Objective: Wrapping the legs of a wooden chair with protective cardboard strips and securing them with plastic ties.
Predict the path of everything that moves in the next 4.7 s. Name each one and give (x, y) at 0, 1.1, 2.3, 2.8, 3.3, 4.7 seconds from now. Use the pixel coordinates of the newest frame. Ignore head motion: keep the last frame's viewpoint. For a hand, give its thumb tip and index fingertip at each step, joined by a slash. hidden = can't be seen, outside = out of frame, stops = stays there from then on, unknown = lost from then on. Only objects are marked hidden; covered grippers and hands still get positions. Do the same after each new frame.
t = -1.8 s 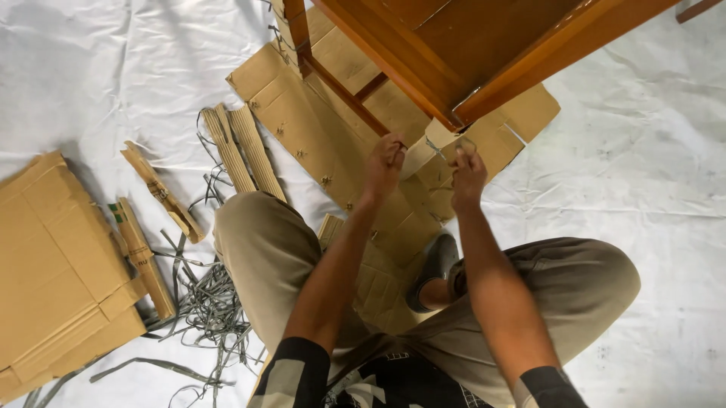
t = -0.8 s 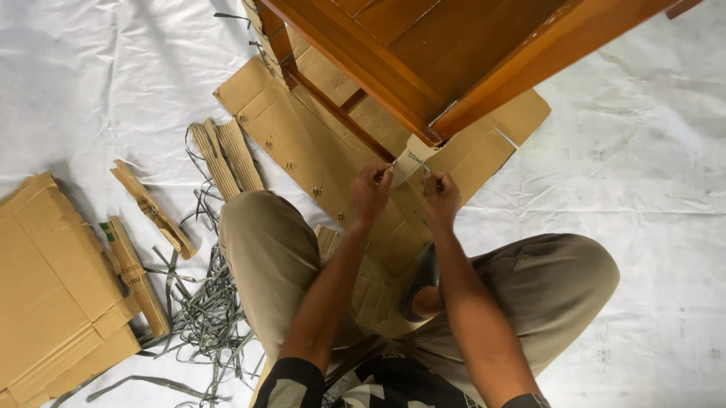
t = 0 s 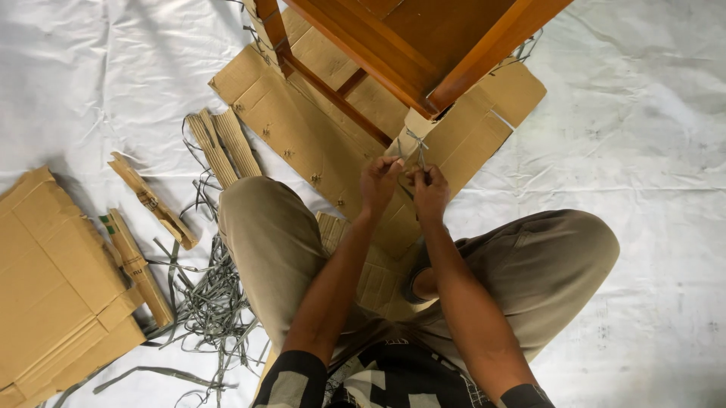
grey plastic tie: (408, 161) (402, 158) (399, 151) (402, 150) (399, 152) (398, 145)
left hand: (403, 162)/(401, 159) (403, 173)/(402, 167) (396, 153)/(399, 153) (401, 163)/(404, 150) (400, 167)/(398, 163) (378, 147)/(373, 148)
right hand: (415, 167)/(413, 173) (405, 160)/(409, 160) (402, 159)/(400, 160) (404, 159)/(403, 158) (402, 162)/(401, 158) (425, 163)/(425, 161)

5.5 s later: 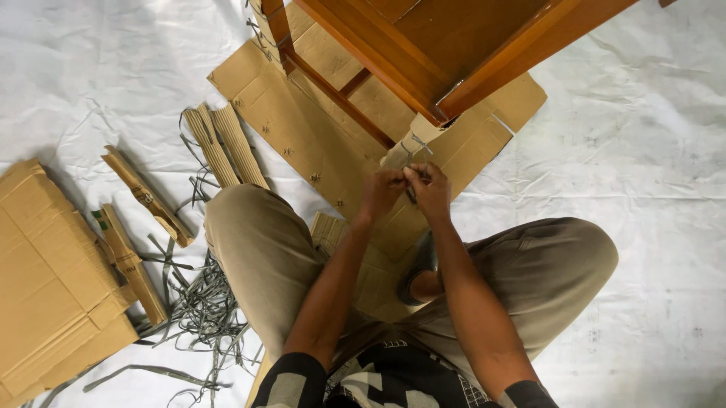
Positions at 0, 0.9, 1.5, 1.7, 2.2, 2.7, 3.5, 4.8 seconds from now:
grey plastic tie: (407, 162) (404, 158) (405, 157) (404, 158) (406, 158) (404, 161) (407, 166) (404, 147)
left hand: (406, 187)/(407, 180) (402, 159)/(402, 166) (403, 161)/(402, 160) (401, 168)/(400, 162) (397, 166)/(400, 158) (393, 153)/(399, 148) (405, 163)/(411, 157) (399, 185)/(407, 164)
right hand: (405, 170)/(412, 168) (407, 166)/(405, 163) (405, 164)/(403, 160) (404, 166)/(401, 161) (409, 168)/(407, 163) (421, 174)/(419, 173) (408, 181)/(408, 178) (403, 201)/(404, 198)

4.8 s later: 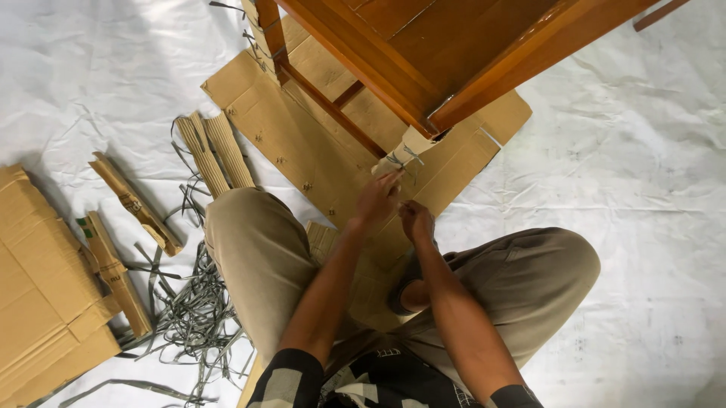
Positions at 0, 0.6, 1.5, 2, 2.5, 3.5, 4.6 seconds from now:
grey plastic tie: hidden hidden hidden (269, 241) (268, 242) (313, 202) (408, 154)
left hand: (396, 190)/(405, 170) (370, 211)/(370, 204) (272, 242)/(268, 236) (246, 237)/(244, 234) (247, 229)/(252, 216) (287, 197)/(286, 189) (401, 155)/(408, 148)
right hand: (400, 207)/(401, 204) (388, 212)/(387, 212) (311, 227)/(309, 222) (315, 228)/(314, 225) (310, 226)/(307, 223) (342, 206)/(346, 206) (438, 139)/(441, 144)

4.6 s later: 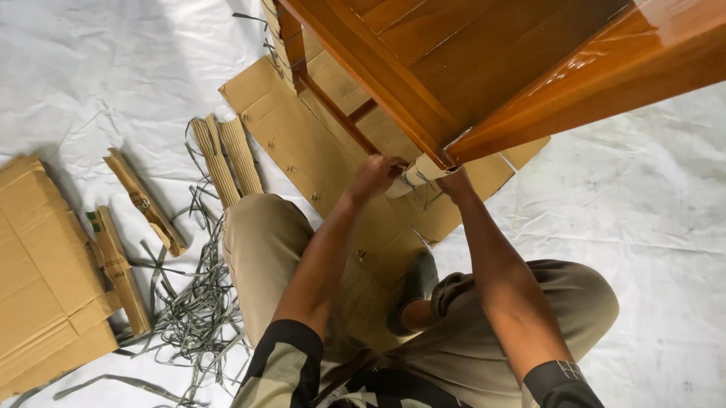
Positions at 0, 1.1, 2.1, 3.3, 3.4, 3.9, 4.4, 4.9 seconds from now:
grey plastic tie: (406, 170) (398, 175) (395, 194) (395, 183) stops
left hand: (399, 171)/(407, 164) (378, 172)/(376, 171) (392, 194)/(394, 192) (395, 199)/(396, 191) (394, 202)/(395, 194) (393, 187)/(387, 188) (385, 180)/(388, 181) (384, 177)/(394, 185)
right hand: (438, 157)/(441, 162) (424, 174)/(426, 181) (402, 196)/(407, 201) (393, 182)/(397, 178) (394, 181)/(397, 179) (398, 191)/(394, 186) (397, 187)/(396, 188) (398, 186)/(401, 189)

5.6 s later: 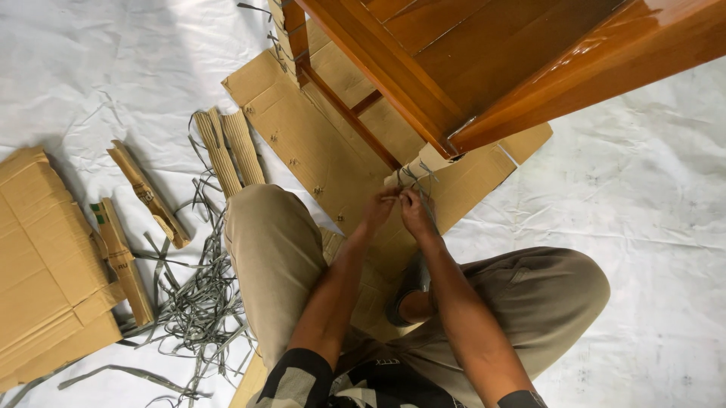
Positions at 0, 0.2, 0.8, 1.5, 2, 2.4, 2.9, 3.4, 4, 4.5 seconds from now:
left hand: (398, 194)/(399, 186) (397, 202)/(397, 195) (390, 189)/(388, 188) (388, 182)/(387, 181) (389, 194)/(399, 185) (388, 193)/(400, 185) (403, 202)/(404, 195) (404, 204)/(407, 196) (397, 205)/(398, 196) (397, 187)/(399, 189)
right hand: (404, 193)/(400, 194) (403, 197)/(400, 195) (423, 197)/(417, 194) (429, 193)/(422, 193) (428, 188)/(424, 194) (427, 198)/(420, 197) (401, 212)/(402, 211) (403, 191)/(410, 194) (408, 195)/(406, 190) (406, 197)/(405, 193)

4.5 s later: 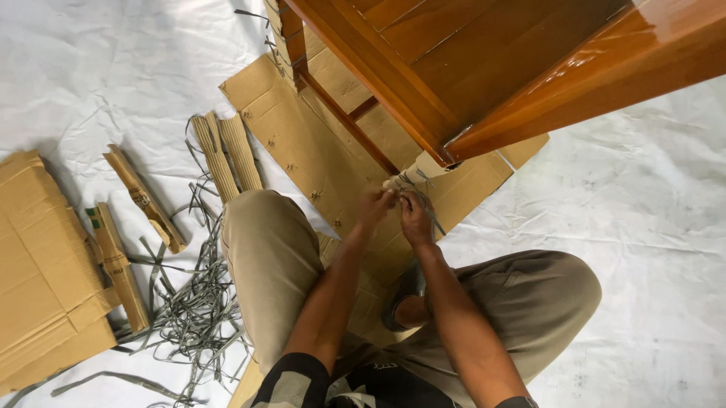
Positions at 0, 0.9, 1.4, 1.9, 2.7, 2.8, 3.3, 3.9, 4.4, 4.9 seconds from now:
grey plastic tie: (398, 192) (398, 191) (399, 192) (398, 193) (399, 192) (401, 194) (402, 199) (412, 205) stops
left hand: (392, 189)/(394, 191) (396, 194)/(396, 198) (397, 201)/(396, 190) (388, 196)/(389, 192) (389, 191)/(386, 187) (392, 193)/(391, 188) (395, 198)/(394, 186) (387, 234)/(386, 218) (330, 260)/(327, 251) (289, 283)/(280, 276)
right hand: (401, 198)/(400, 195) (399, 199)/(399, 197) (401, 198)/(399, 193) (404, 199)/(406, 198) (411, 205)/(414, 210) (409, 206)/(409, 208) (404, 214)/(405, 214) (394, 230)/(394, 230) (359, 249)/(357, 245) (333, 253)/(331, 248)

